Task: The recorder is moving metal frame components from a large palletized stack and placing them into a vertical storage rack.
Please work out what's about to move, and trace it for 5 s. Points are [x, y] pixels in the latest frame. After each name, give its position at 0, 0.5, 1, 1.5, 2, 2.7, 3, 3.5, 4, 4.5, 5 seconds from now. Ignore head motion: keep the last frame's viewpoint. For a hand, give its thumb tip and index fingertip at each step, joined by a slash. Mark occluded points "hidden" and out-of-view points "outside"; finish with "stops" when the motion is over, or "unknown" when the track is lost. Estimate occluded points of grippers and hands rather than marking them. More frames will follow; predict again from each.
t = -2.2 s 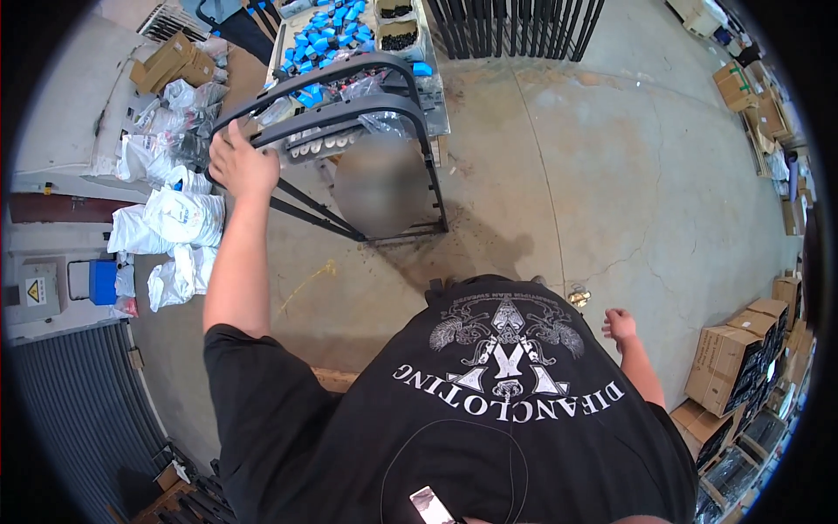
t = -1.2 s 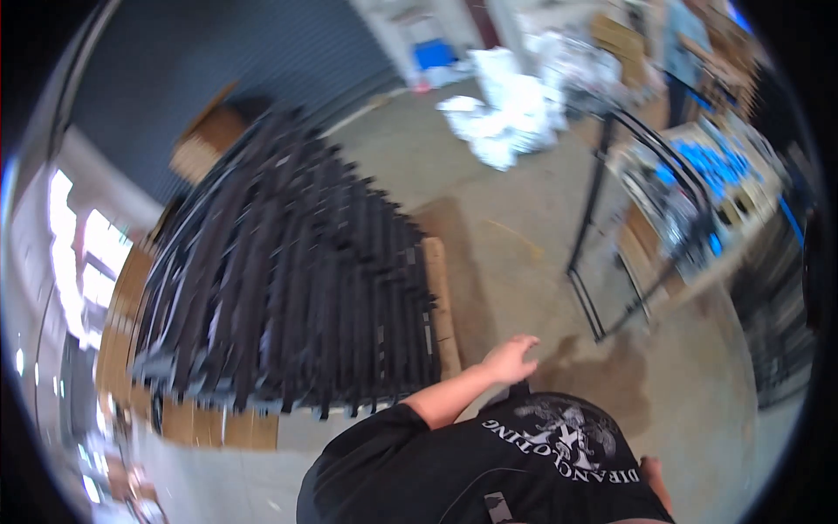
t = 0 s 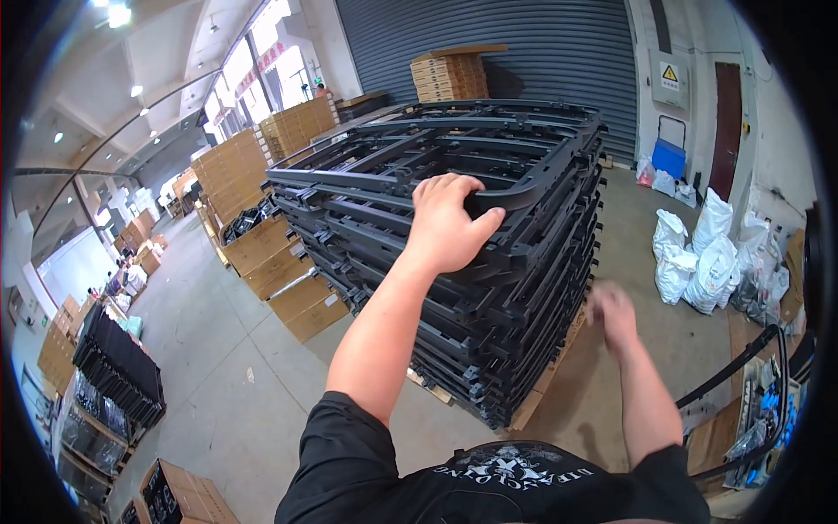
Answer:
black U-shaped metal frame: [557, 168] [548, 171] [471, 71] [550, 127] [518, 284] [664, 513] [736, 451] [762, 393] [786, 365] [770, 395] [772, 384]
left hand: [495, 212]/[476, 189] [497, 211]/[479, 187] [321, 250]/[332, 238] [374, 308]/[382, 313] [468, 492]/[466, 468] outside [491, 499]/[488, 502] [565, 427]/[560, 429] [626, 387]/[624, 392] [699, 345]/[697, 347] [777, 329]/[773, 333]
right hand: [597, 290]/[593, 292] [554, 127]/[542, 132] [430, 44]/[434, 47] [402, 274]/[419, 237] [487, 396]/[482, 351] outside/[674, 516] [735, 473]/[741, 467] [761, 396]/[764, 395] unknown

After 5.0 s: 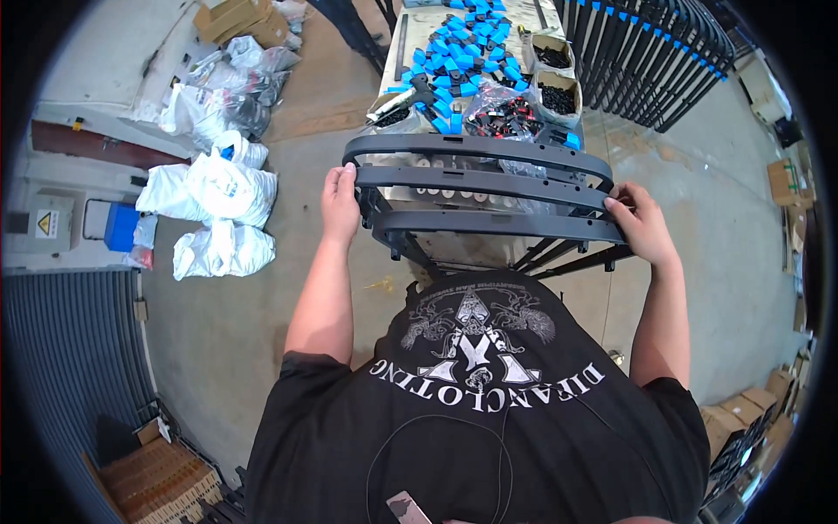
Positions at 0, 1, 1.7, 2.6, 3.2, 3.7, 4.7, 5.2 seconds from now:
black U-shaped metal frame: [495, 223] [495, 223] [507, 201] [506, 198] [478, 186] stops
left hand: [348, 166]/[355, 177] [388, 156]/[392, 168] [399, 198]/[406, 189] [386, 208]/[371, 197] [385, 217]/[354, 206] [411, 441]/[401, 441] outside outside
right hand: [612, 207]/[612, 200] [619, 202]/[625, 189] [660, 219]/[647, 213] [627, 228]/[629, 216] [643, 198]/[637, 163] [429, 325]/[424, 321] outside outside

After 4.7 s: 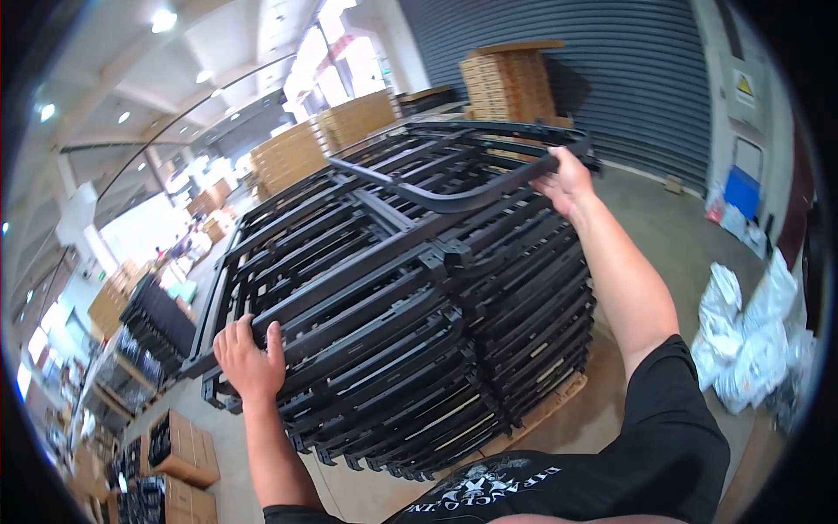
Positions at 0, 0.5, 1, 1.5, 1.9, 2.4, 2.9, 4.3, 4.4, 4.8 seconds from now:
black U-shaped metal frame: [526, 174] [482, 145] [341, 141] hidden hidden hidden hidden hidden hidden hidden
left hand: [272, 327]/[249, 318] [270, 331]/[245, 324] [275, 326]/[247, 315] [271, 336]/[243, 317] [336, 349]/[387, 341] [598, 477]/[590, 490] [613, 518]/outside [503, 504]/[499, 498] [482, 501]/[478, 495] [506, 499]/[504, 500]
right hand: [551, 146]/[540, 159] [506, 108]/[506, 117] [286, 71]/[306, 81] unknown

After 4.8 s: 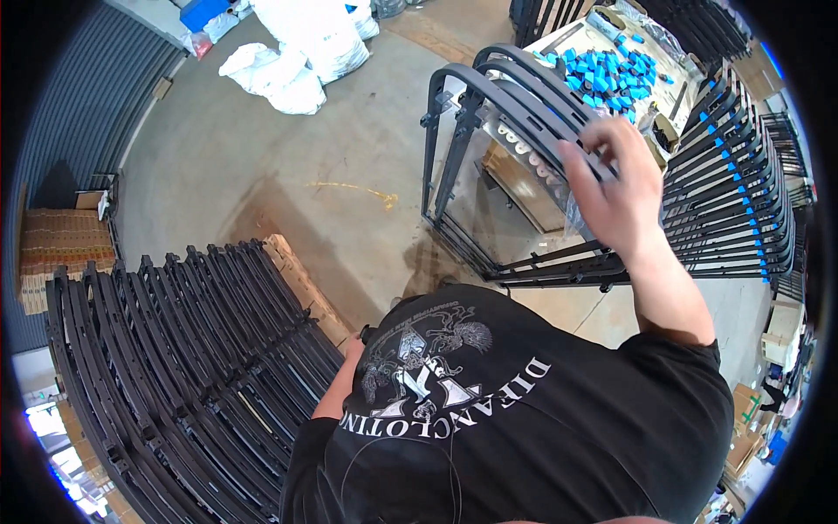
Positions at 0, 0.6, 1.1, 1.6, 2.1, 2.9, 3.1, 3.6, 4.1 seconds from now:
black U-shaped metal frame: [543, 131] [563, 160] stops
black U-shaped metal frame: outside outside outside [147, 513] [97, 457] [159, 383] [154, 387] [199, 401] [451, 434]
left hand: [366, 332]/[369, 332] [267, 390]/[253, 388] outside outside outside [256, 456]/[255, 464] [257, 455]/[252, 463] [272, 485]/[251, 492] [333, 452]/[309, 451]
right hand: [571, 148]/[588, 141] [429, 248]/[435, 244] [302, 359]/[299, 346] [297, 402]/[294, 390] [265, 346]/[265, 336] [76, 337]/[86, 331] [64, 336]/[70, 330] unknown

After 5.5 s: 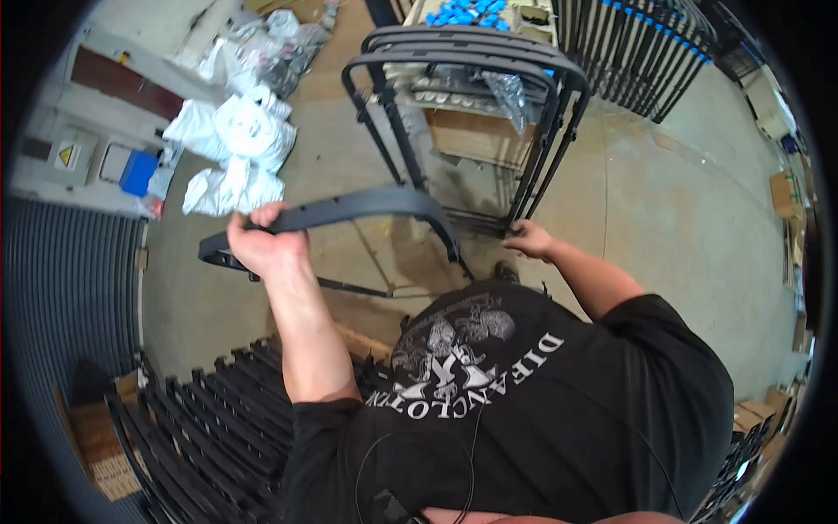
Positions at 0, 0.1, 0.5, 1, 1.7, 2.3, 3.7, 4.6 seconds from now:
black U-shaped metal frame: [321, 212] [345, 204] [413, 134] [456, 76] [442, 82] stops
left hand: [238, 213]/[249, 222] [271, 195]/[282, 202] [362, 120]/[367, 126] [414, 67]/[431, 76] [379, 285]/[384, 286] outside [658, 444]/[657, 443] outside
right hand: [504, 246]/[512, 229] [543, 247]/[553, 237] [605, 286]/[611, 285] [603, 270]/[605, 271] [547, 252]/[548, 249] [315, 336]/[318, 335] [378, 511]/[386, 503] [391, 489]/[389, 483]

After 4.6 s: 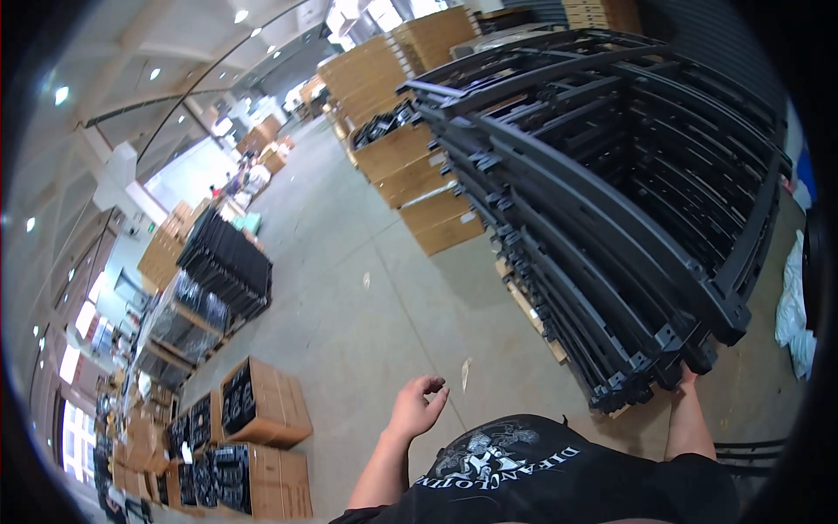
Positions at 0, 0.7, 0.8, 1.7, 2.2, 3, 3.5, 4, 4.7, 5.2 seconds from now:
black U-shaped metal frame: [432, 89] [432, 89] [429, 92] [425, 28] [255, 157] [528, 317] outside hidden hidden hidden
left hand: [446, 391]/[441, 384] [420, 120]/[424, 117] [409, 95]/[421, 100] outside/[407, 1] [224, 104]/[237, 103] [355, 305]/[355, 316] [440, 318]/[439, 335] [571, 480]/[570, 490] unknown
right hand: [696, 330]/[690, 328] [692, 388]/[698, 386] [673, 421]/[668, 422] [533, 496]/[529, 494] [550, 474]/[553, 475] [586, 275]/[584, 279] unknown

